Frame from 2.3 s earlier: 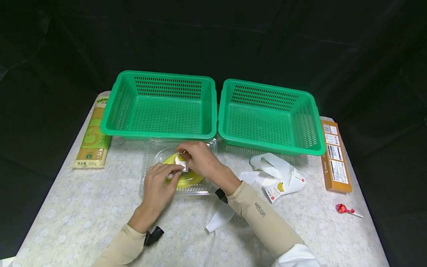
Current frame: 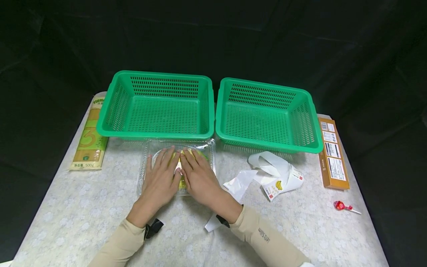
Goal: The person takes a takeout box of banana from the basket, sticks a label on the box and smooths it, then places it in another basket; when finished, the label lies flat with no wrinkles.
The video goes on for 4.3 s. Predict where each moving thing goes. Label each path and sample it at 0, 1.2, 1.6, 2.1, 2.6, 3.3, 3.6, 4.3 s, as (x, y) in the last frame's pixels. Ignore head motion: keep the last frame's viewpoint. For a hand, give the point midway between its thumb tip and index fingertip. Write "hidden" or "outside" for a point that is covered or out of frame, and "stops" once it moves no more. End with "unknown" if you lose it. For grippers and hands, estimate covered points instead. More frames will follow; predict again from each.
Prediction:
left hand: (189, 159) (187, 158) (186, 157) (154, 152) (156, 155) (157, 156) (160, 159) (160, 159)
right hand: (191, 161) (189, 179) (191, 183) (218, 163) (219, 163) (220, 164) (221, 167) (223, 167)

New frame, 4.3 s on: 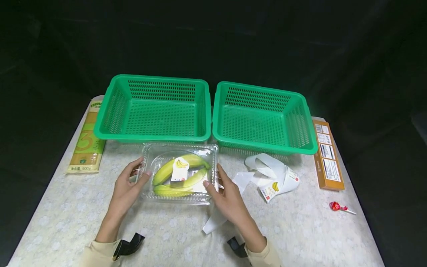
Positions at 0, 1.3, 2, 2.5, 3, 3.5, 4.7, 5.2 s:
clear plastic takeout box of bananas: (179, 174) (190, 168) (192, 153) (192, 152) (193, 149) (198, 145) (209, 136) (216, 132)
white banana label sticker: (180, 169) (191, 164) (193, 150) (194, 149) (196, 146) (200, 142) (212, 134) (221, 128)
left hand: (158, 162) (164, 163) (163, 155) (166, 156) (167, 151) (171, 146) (186, 140) (193, 136)
right hand: (220, 169) (234, 164) (237, 152) (235, 151) (237, 147) (240, 143) (251, 136) (257, 130)

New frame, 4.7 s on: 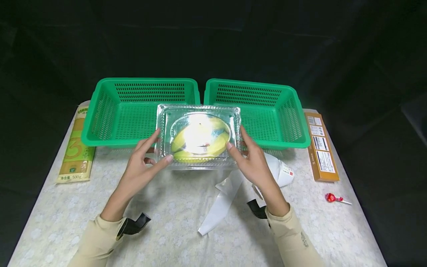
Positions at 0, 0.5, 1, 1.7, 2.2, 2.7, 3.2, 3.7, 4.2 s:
clear plastic takeout box of bananas: (198, 136) (206, 132) (214, 127) (230, 121) (240, 118) (243, 114) (243, 116) (242, 120) (241, 121)
white banana label sticker: (202, 133) (210, 128) (219, 121) (234, 113) (243, 109) (246, 105) (247, 109) (245, 115) (245, 116)
left hand: (175, 142) (183, 137) (190, 131) (204, 125) (214, 121) (219, 115) (225, 119) (229, 124) (229, 128)
right hand: (242, 134) (248, 127) (257, 121) (271, 115) (279, 113) (280, 109) (278, 114) (276, 118) (274, 119)

